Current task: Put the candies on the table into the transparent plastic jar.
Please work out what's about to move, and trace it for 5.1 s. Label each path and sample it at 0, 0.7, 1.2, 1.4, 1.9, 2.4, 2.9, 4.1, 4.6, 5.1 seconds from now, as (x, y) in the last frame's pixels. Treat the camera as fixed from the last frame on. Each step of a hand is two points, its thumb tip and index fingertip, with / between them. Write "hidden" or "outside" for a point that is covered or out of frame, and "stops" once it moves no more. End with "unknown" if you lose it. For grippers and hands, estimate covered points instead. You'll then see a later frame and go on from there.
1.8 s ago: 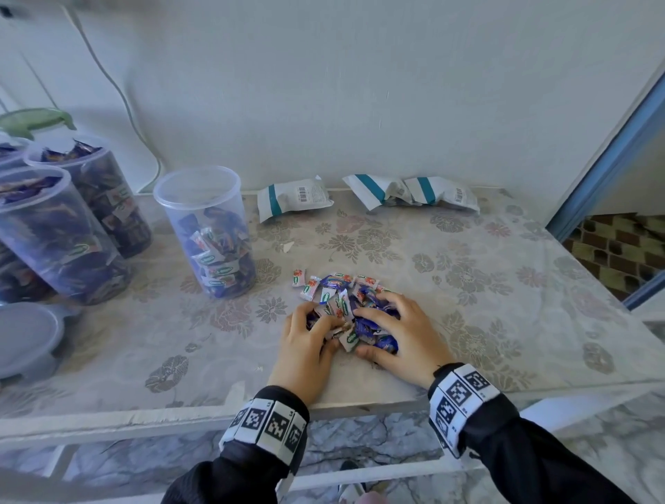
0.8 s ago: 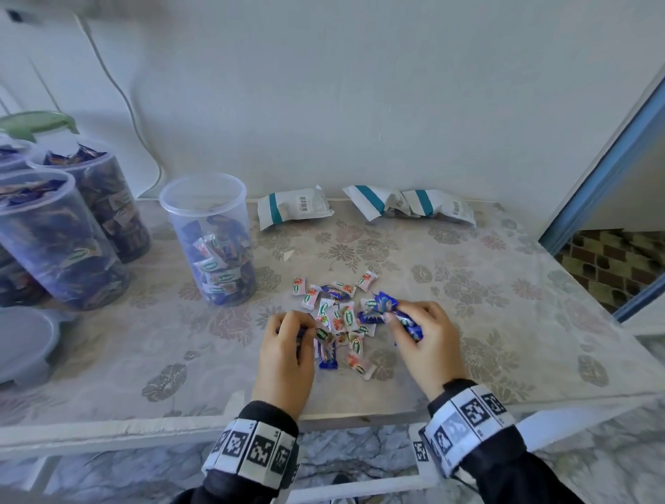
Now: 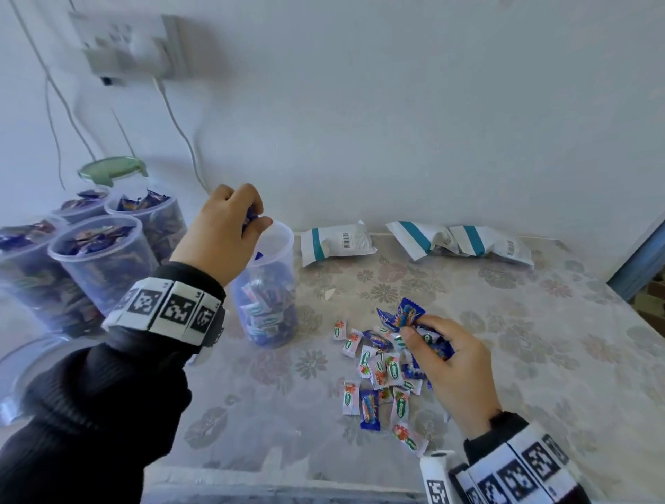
pile of wrapped candies: (380, 376) (380, 376) (380, 376) (380, 376) (380, 376) (380, 376) (375, 392) (381, 402) stops
handful of blue wrapped candies: (418, 327) (347, 245) (264, 215) (264, 198) (253, 197) (261, 245) hidden hidden hidden hidden
small handful of wrapped candies: (251, 216) (250, 241) hidden hidden hidden hidden hidden hidden hidden hidden
left hand: (264, 214)/(257, 209) (275, 226)/(263, 199) (273, 253)/(232, 221) (274, 251)/(230, 218) (276, 256)/(231, 217) (277, 253)/(223, 213) (355, 368)/(349, 321) (352, 405)/(343, 364) (364, 412)/(367, 359) (355, 395)/(361, 372)
right hand: (399, 331)/(409, 323) (335, 244)/(334, 237) (237, 217)/(246, 218) (223, 187)/(232, 197) (228, 182)/(240, 202) (296, 196)/(274, 214) (390, 402)/(365, 360) (391, 458)/(398, 373) (377, 425)/(378, 388) (375, 428)/(373, 378)

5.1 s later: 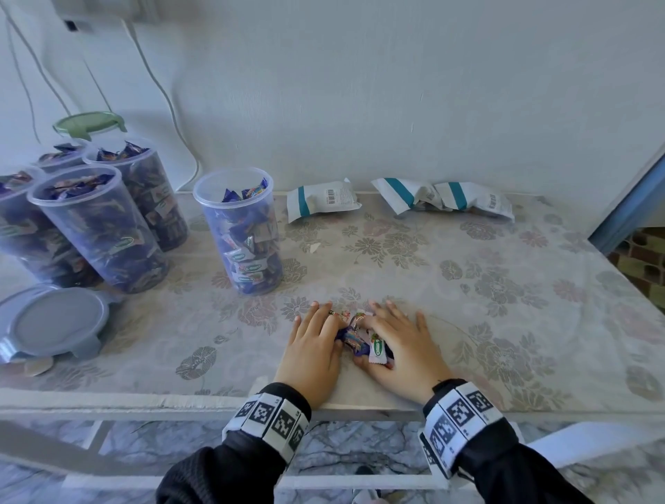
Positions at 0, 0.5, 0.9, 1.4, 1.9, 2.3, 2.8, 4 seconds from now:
pile of wrapped candies: (361, 338) (360, 341) (364, 342) (401, 339) (408, 343) (411, 343) (415, 338) (313, 178)
small handful of wrapped candies: hidden (339, 331) (344, 334) (355, 336) (351, 327) (355, 330) (331, 315) (242, 188)
left hand: (335, 331)/(342, 313) (359, 348)/(354, 319) (357, 350)/(351, 332) (356, 339)/(343, 335) (326, 362)/(333, 330) (355, 359)/(338, 342) (335, 312)/(318, 310) (217, 160)/(227, 169)
right hand: (352, 357)/(353, 318) (366, 354)/(368, 330) (381, 357)/(380, 346) (402, 343)/(395, 332) (406, 341)/(398, 334) (405, 342)/(400, 336) (407, 334)/(401, 331) (285, 169)/(294, 187)

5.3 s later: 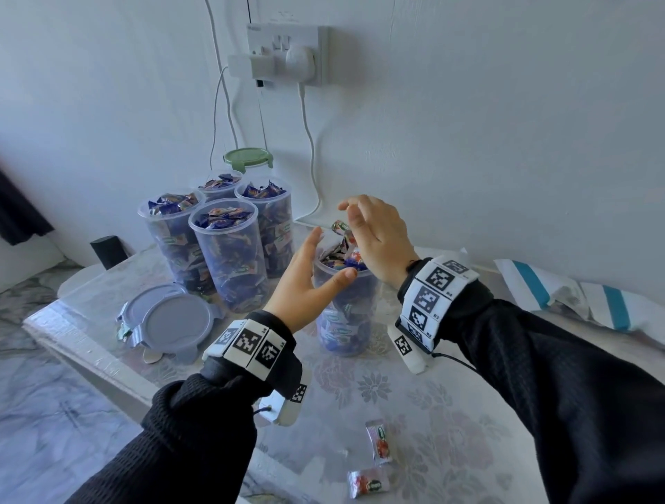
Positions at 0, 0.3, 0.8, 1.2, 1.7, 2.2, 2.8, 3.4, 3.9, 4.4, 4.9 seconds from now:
transparent plastic jar of candies: (347, 301) (347, 301) (347, 301) (347, 301) (347, 301) (347, 301) (347, 301) (347, 301) (344, 289) (334, 211) (305, 163)
white and red wrapped candy: (379, 441) (379, 441) (382, 447) (384, 448) (418, 349) (355, 241) hidden hidden hidden hidden hidden
white and red wrapped candy: (368, 482) (368, 482) (372, 485) (360, 470) (335, 241) (328, 253) hidden hidden hidden hidden hidden
left hand: (353, 268)/(319, 224) (336, 280)/(301, 244) (379, 470)/(367, 438) (373, 465)/(367, 452) (337, 243)/(326, 241) (320, 240)/(316, 227) (321, 268)/(330, 225) (321, 266)/(330, 222) (319, 259)/(334, 221) (304, 193)/(322, 151) (273, 147)/(293, 120)
right hand: (355, 201)/(338, 212) (383, 227)/(378, 228) (389, 431)/(362, 427) (382, 441)/(378, 432) (408, 357)/(405, 354) (356, 230)/(362, 226) (332, 256)/(323, 239) (338, 267)/(328, 247) (342, 264)/(360, 219) (319, 187)/(344, 147) (286, 150)/(308, 116)

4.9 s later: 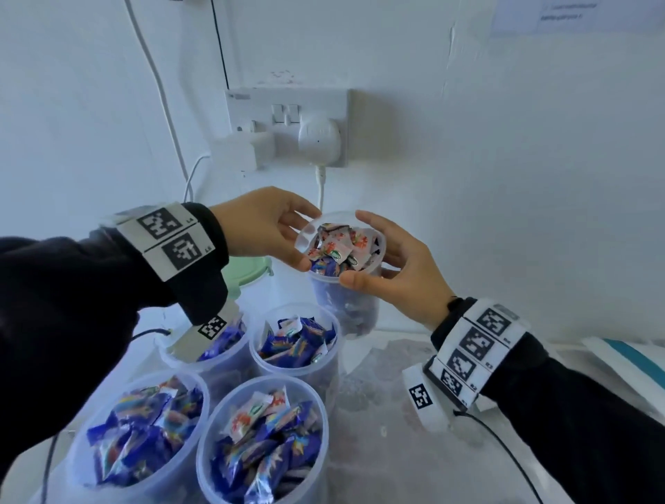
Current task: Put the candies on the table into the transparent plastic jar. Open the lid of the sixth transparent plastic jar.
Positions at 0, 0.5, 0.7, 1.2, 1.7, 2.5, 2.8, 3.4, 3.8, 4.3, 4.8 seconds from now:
transparent plastic jar of candies: (345, 275) (310, 286) (310, 293) (306, 291) (303, 293) (306, 309) stops
frosted transparent plastic jar: (253, 294) (253, 294) (253, 294) (253, 294) (253, 294) (240, 293) (250, 280) (577, 364) outside outside outside
green plastic lid: (244, 270) (244, 270) (244, 270) (244, 270) (244, 270) (238, 259) (248, 238) (550, 241) outside outside outside
left hand: (312, 273)/(323, 220) (286, 283)/(291, 247) (286, 291)/(290, 255) (286, 293)/(286, 256) (269, 264)/(262, 245) (243, 293)/(254, 235) (253, 286)/(279, 207) (593, 353)/(558, 157) outside/(616, 294) (598, 453)/(598, 436) (609, 468)/(596, 438)
right hand: (341, 278)/(356, 216) (305, 290)/(318, 247) (305, 298)/(313, 255) (315, 290)/(320, 258) (317, 294)/(319, 262) (322, 289)/(324, 259) (335, 285)/(335, 247) (633, 269)/(550, 162) outside outside outside

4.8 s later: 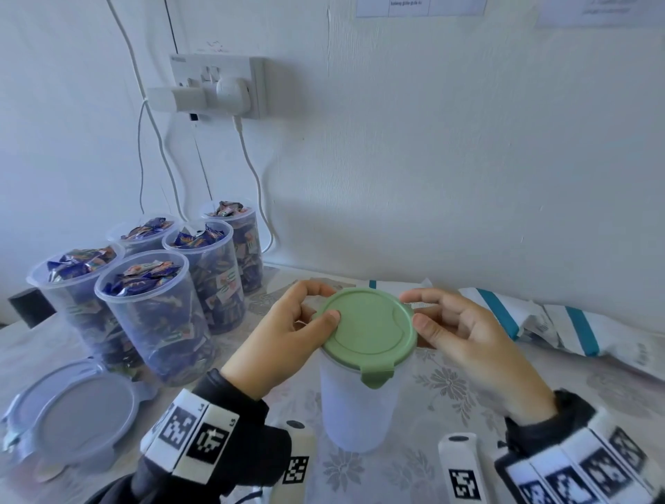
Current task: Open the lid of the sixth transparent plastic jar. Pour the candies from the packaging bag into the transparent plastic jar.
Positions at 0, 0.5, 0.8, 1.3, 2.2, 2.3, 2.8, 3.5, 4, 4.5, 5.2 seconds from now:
frosted transparent plastic jar: (361, 387) (362, 389) (365, 396) (358, 404) (358, 404) (358, 404) (358, 404) (339, 388) (321, 364) stops
green plastic lid: (366, 329) (367, 329) (371, 337) (369, 335) (367, 338) (365, 336) (255, 326) (227, 423) stops
white candy bag with teal stripe: (397, 288) (397, 288) (397, 288) (397, 288) (397, 288) (397, 288) (397, 288) (397, 288) (397, 288) (387, 282) (467, 449)
left hand: (335, 309)/(338, 294) (338, 304)/(333, 287) (332, 290)/(311, 272) (332, 291)/(309, 258) (348, 303)/(324, 288) (387, 349)/(339, 272) (290, 374)/(257, 289) (335, 387)/(309, 298) (316, 351)/(295, 290) (319, 352)/(291, 282) (452, 398)/(456, 401)
right hand: (413, 321)/(399, 301) (412, 318)/(402, 306) (408, 335)/(402, 309) (396, 318)/(382, 296) (394, 321)/(388, 317) (389, 317)/(389, 312) (402, 328)/(380, 291) (375, 364)/(361, 308) (355, 302)/(348, 276) (378, 287)/(376, 288) (490, 415)/(513, 429)

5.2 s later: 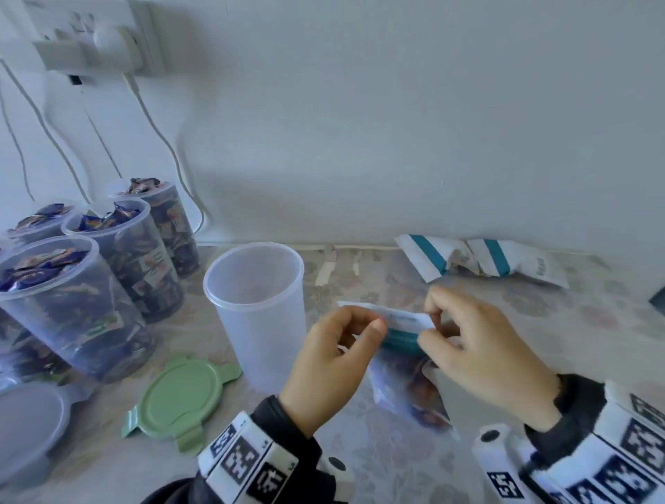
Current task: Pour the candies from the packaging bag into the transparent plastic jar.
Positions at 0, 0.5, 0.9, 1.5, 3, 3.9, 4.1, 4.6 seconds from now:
white candy bag with teal stripe: (403, 366) (418, 406) (418, 405) (410, 396) (312, 296) hidden hidden hidden
left hand: (384, 322)/(389, 326) (419, 345)/(403, 360) (405, 358)/(402, 375) (388, 375)/(385, 387) (314, 252)/(334, 278) (214, 147)/(211, 161) (205, 164)/(205, 174) (215, 169)/(217, 166)
right hand: (419, 332)/(436, 338) (399, 362)/(423, 377) (419, 352)/(451, 371) (418, 352)/(454, 362) (402, 274)/(385, 280) (373, 96)/(366, 109) (388, 79)/(381, 90) (363, 77)/(357, 88)

